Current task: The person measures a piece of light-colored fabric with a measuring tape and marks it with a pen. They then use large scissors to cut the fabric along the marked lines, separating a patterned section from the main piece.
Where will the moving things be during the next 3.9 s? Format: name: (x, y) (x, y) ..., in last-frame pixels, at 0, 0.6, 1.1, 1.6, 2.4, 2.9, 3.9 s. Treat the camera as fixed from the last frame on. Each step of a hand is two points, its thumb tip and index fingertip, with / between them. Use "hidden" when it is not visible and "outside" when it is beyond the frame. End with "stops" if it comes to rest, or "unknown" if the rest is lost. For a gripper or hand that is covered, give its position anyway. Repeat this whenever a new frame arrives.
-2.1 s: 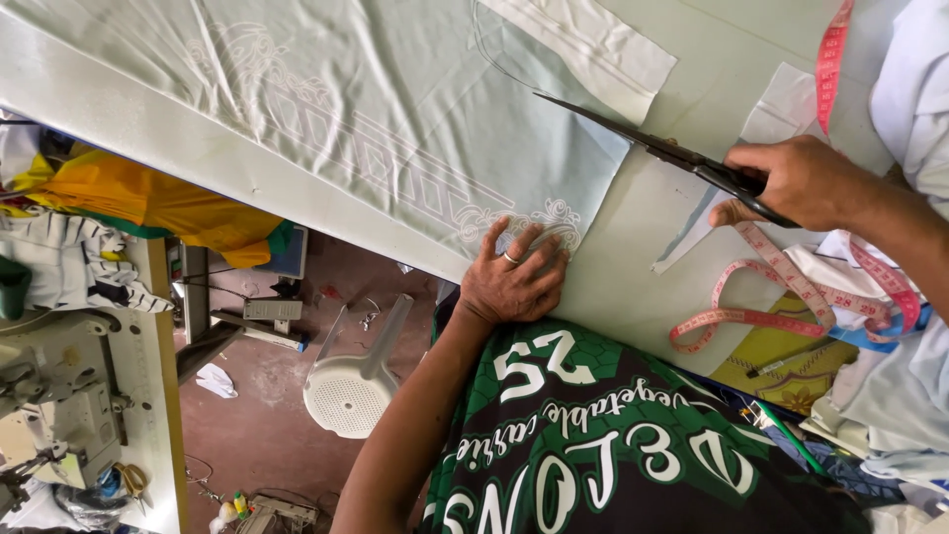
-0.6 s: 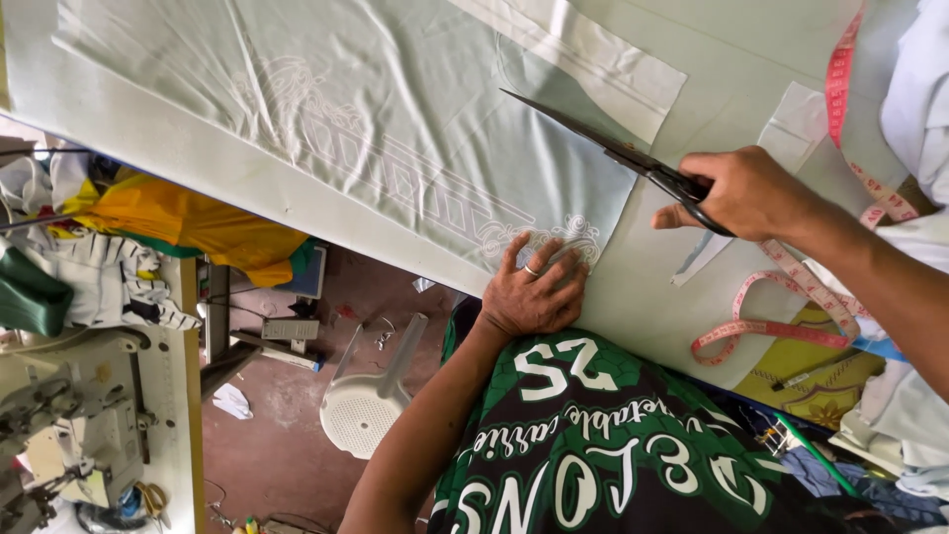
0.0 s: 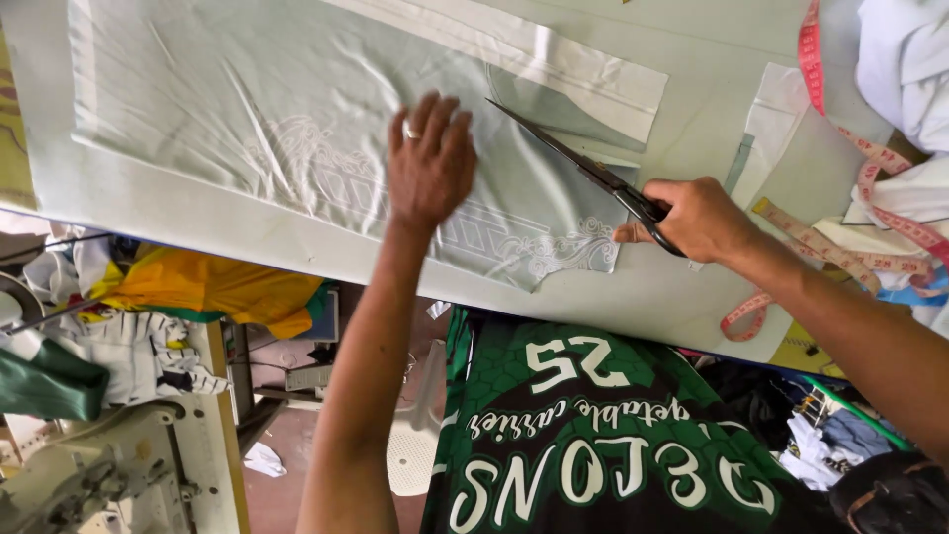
large black scissors: (601, 177) (558, 192) (527, 187) (498, 178) (557, 130) (726, 204) (726, 204)
pale blue patterned fabric panel: (348, 148) (348, 148) (348, 148) (348, 148) (348, 148) (375, 135) (334, 127)
pink measuring tape: (867, 245) (867, 245) (867, 245) (867, 245) (867, 245) (867, 245) (843, 257)
short white and blue fabric offcut: (586, 92) (586, 92) (586, 92) (586, 92) (626, 91) (771, 150) (771, 150)
left hand: (471, 139)/(471, 112) (457, 113)/(457, 76) (452, 111)/(455, 75) (449, 111)/(449, 72) (462, 121)/(457, 70) (341, 173)/(319, 138) (527, 213)/(522, 185)
right hand: (615, 240)/(661, 224) (551, 261)/(587, 259) (505, 246)/(543, 257) (464, 223)/(493, 244) (520, 193)/(546, 218) (638, 273)/(654, 253) (592, 204)/(593, 195)

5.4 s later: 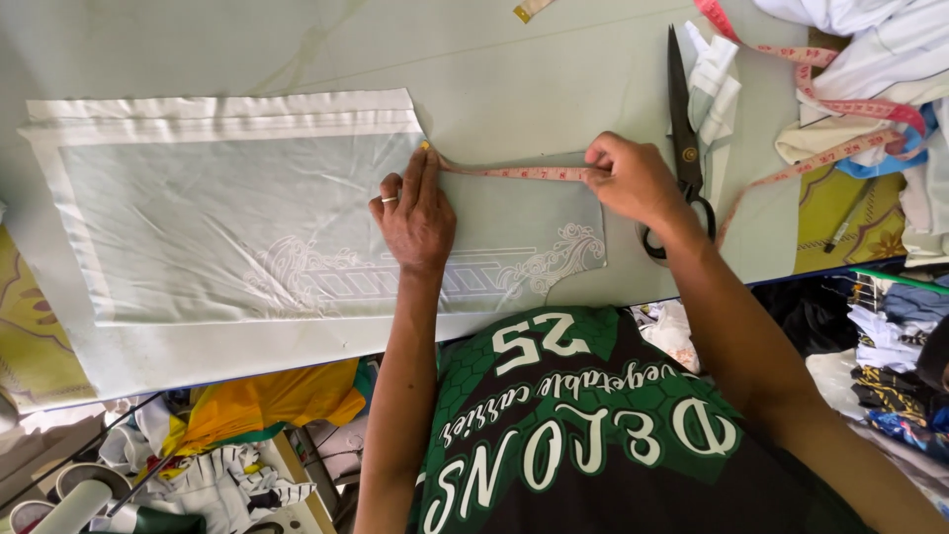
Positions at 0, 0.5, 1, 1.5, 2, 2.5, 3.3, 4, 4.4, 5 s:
large black scissors: (687, 151) (687, 151) (687, 151) (682, 171) (573, 165) (517, 130) (473, 130) (426, 129) (419, 131) (386, 136)
pink measuring tape: (771, 178) (780, 202) (768, 187) (663, 241) stops
left hand: (421, 183)/(433, 154) (421, 184)/(434, 154) (429, 194)/(425, 167) (354, 213)/(327, 194) (358, 222)/(318, 202) (354, 221)/(315, 203) (354, 223)/(314, 205) (353, 224)/(313, 207) (344, 224)/(304, 206) (130, 191)/(94, 173)
right hand: (586, 176)/(588, 161) (610, 168)/(609, 151) (760, 143)/(778, 101) (688, 256)/(691, 228) (598, 211)/(615, 201) (543, 173)/(573, 145) (497, 175)/(529, 124) (449, 176)/(483, 123) (439, 181)/(473, 134) (398, 188)/(433, 139)

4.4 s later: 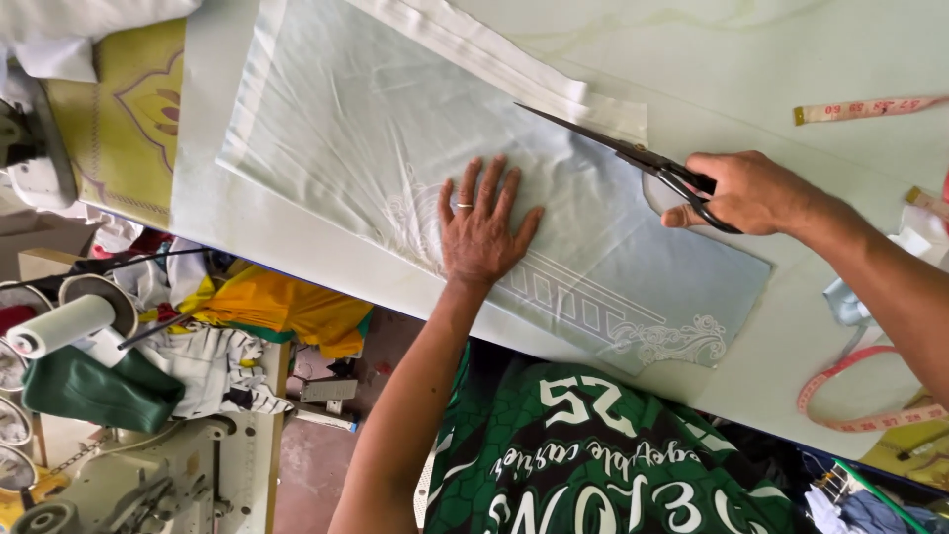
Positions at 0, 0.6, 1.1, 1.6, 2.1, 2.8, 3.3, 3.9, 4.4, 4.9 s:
large black scissors: (638, 156) (603, 139) (569, 122) (538, 105) (507, 91) (453, 54) (411, 31) (386, 9) (473, 50) (872, 353)
long white fabric strip: (489, 56) (489, 56) (489, 56) (489, 56) (489, 56) (489, 56) (489, 56) (489, 56) (489, 56) (477, 23)
left hand: (540, 207)/(515, 169) (355, 56)/(329, 19) (349, 51)/(323, 15) (349, 49)/(323, 16) (348, 51)/(323, 19) (347, 50)/(322, 18) (348, 52)/(315, 15) (346, 52)/(315, 14) (359, 58)/(326, 16) (415, 30)/outside
right hand: (660, 220)/(720, 198) (622, 206)/(678, 180) (584, 186)/(640, 161) (552, 168)/(609, 142) (514, 155)/(578, 129) (458, 117)/(527, 88) (416, 91)/(487, 67) (387, 68)/(453, 47) (485, 121)/(520, 119) (805, 394)/(825, 417)

